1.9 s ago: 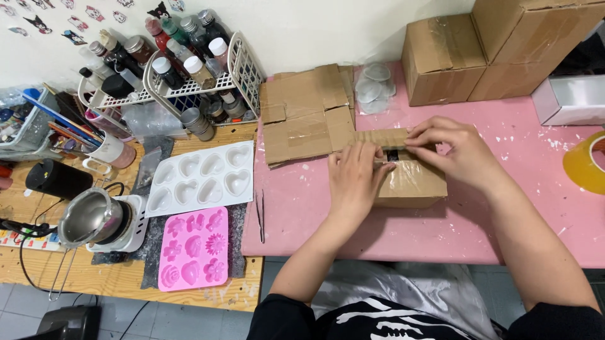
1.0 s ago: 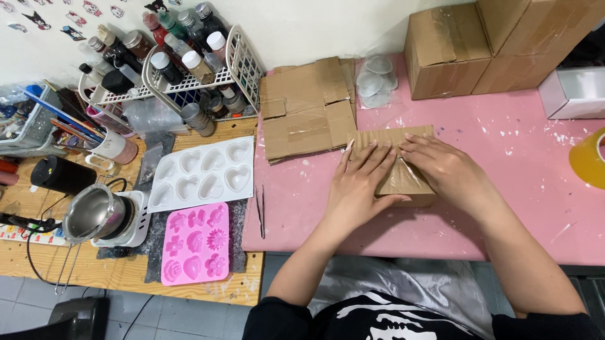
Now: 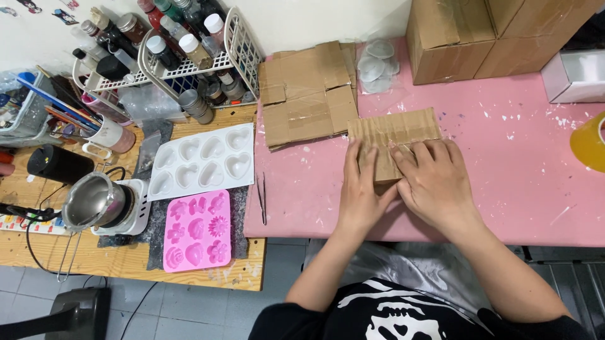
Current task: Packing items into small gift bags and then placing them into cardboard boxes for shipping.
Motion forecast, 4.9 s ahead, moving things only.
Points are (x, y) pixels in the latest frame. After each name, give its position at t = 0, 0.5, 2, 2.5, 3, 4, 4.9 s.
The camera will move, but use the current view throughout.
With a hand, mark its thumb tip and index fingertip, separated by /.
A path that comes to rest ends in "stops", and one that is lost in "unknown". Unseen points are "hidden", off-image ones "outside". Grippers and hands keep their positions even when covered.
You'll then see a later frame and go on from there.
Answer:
small taped cardboard box: (397, 149) (400, 154) (402, 150) (415, 148) (409, 149) (406, 148) (411, 142)
left hand: (400, 188)/(374, 146) (356, 168)/(353, 146) (366, 146)/(361, 163) (371, 149)/(371, 162) (373, 146)/(370, 165) (387, 163)/(390, 182) (370, 140)/(356, 138)
right hand: (402, 178)/(397, 146) (382, 184)/(377, 155) (405, 147)/(405, 143) (391, 161)/(385, 152) (436, 152)/(428, 141) (427, 128)/(429, 120) (450, 123)/(455, 95)

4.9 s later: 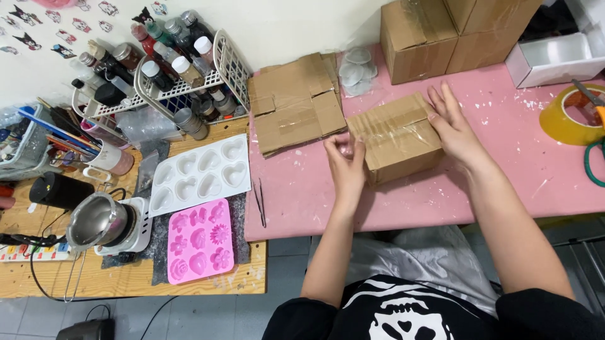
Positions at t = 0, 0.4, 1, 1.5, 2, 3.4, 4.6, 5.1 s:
small taped cardboard box: (397, 138) (397, 149) (399, 152) (398, 150) (402, 147) (411, 143) (430, 0) outside
left hand: (359, 139)/(347, 139) (357, 142)/(345, 124) (383, 158)/(384, 138) (385, 163)/(385, 143) (386, 163)/(387, 142) (376, 121)/(377, 115) (367, 144)/(362, 129) (332, 137)/(326, 113)
right hand: (430, 116)/(432, 92) (430, 129)/(426, 105) (418, 154)/(406, 137) (406, 170)/(402, 154) (399, 165)/(393, 152) (396, 197)/(423, 148) (399, 35)/outside (375, 116)/(380, 88)

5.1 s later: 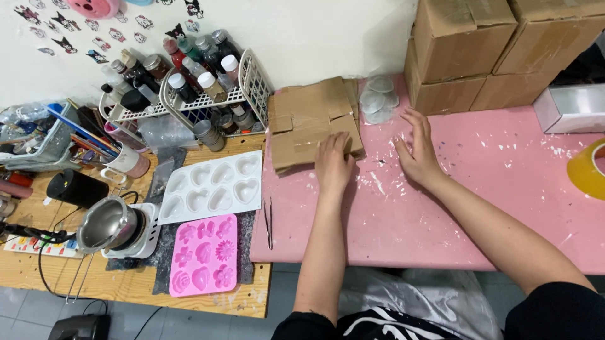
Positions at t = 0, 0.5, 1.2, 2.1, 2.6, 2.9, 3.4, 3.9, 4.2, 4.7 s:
foldable brown cardboard box: (314, 124) (316, 96) (407, 126) (441, 155) (459, 160) (465, 173) (430, 177) (427, 180) (427, 178) (423, 178)
left hand: (349, 156)/(345, 132) (311, 149)/(313, 121) (331, 132)/(325, 114) (400, 180)/(401, 173) (433, 199)/(444, 175) (432, 207)/(420, 194) (406, 183)/(399, 161) (401, 172)/(385, 134) (392, 173)/(397, 150) (398, 222)/(400, 151)
right hand: (396, 141)/(403, 113) (362, 176)/(357, 152) (461, 138)/(469, 105) (470, 149)/(476, 119) (488, 137)/(488, 121) (484, 144)/(484, 132) (453, 146)/(447, 138) (454, 153)/(457, 137) (457, 193)/(444, 155) (450, 178)/(440, 156)

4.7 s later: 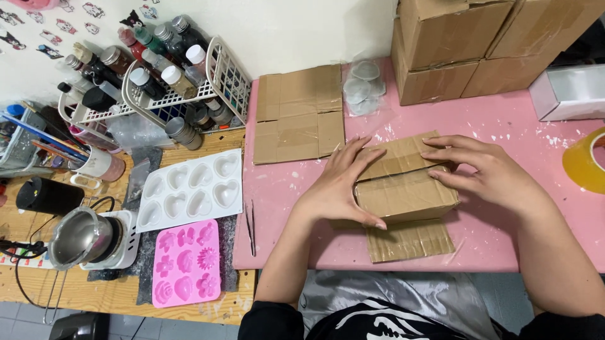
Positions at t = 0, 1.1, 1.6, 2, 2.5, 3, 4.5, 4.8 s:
foldable brown cardboard box: (403, 187) (400, 187) (406, 187) (406, 186) (404, 184) (400, 182) (401, 174) (406, 170)
left hand: (380, 228)/(381, 150) (387, 211)/(377, 169) (396, 215)/(383, 182) (386, 213)/(362, 179) (388, 214)/(353, 173) (393, 211)/(354, 175) (370, 169)/(358, 174) (372, 157)/(361, 168)
right hand: (435, 178)/(424, 154) (426, 190)/(413, 172) (402, 211)/(393, 181) (386, 208)/(380, 182) (379, 210)/(373, 187) (424, 193)/(428, 168) (417, 160)/(446, 145) (424, 153)/(435, 145)

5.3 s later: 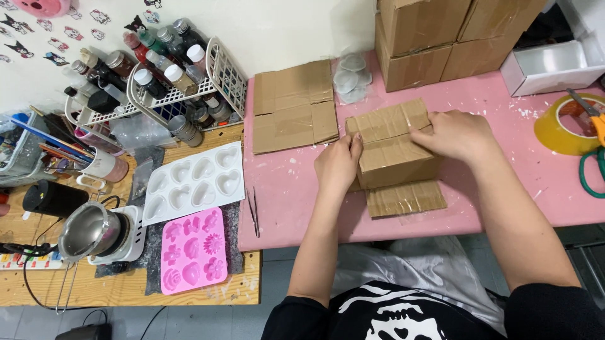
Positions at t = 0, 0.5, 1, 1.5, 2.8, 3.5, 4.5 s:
foldable brown cardboard box: (393, 150) (397, 150) (400, 147) (426, 118) (393, 163) (389, 163) (294, 156)
left hand: (359, 136)/(354, 144) (364, 136)/(358, 144) (363, 132)/(357, 144) (375, 163)/(364, 140) (357, 195)/(346, 182) (378, 201)/(348, 166) (355, 185)/(333, 169)
right hand: (409, 133)/(431, 129) (397, 144)/(430, 124) (423, 124)/(430, 131) (448, 170)/(472, 138) (450, 162)/(453, 174) (430, 182)/(417, 143) (412, 116)/(413, 103)

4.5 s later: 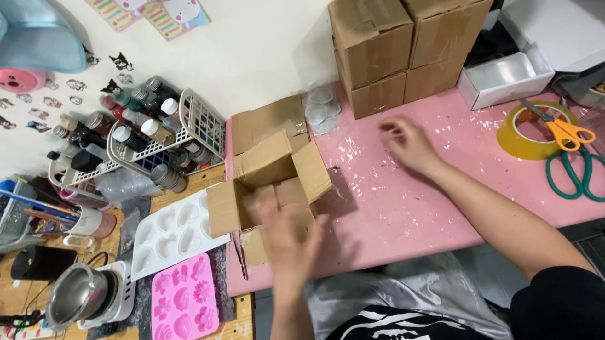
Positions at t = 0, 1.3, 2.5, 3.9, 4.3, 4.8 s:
small black gift bag: hidden outside (368, 164) (377, 169) (387, 177) (382, 171)
left hand: (326, 219)/(303, 206) (371, 187)/(356, 170) (357, 175)/(350, 156) (348, 178)/(342, 152) (361, 193)/(345, 156) (343, 176)/(350, 154)
right hand: (378, 144)/(377, 132) outside (387, 175)/(380, 163) (406, 176)/(386, 172) (405, 182)/(390, 176) (399, 186)/(376, 170)

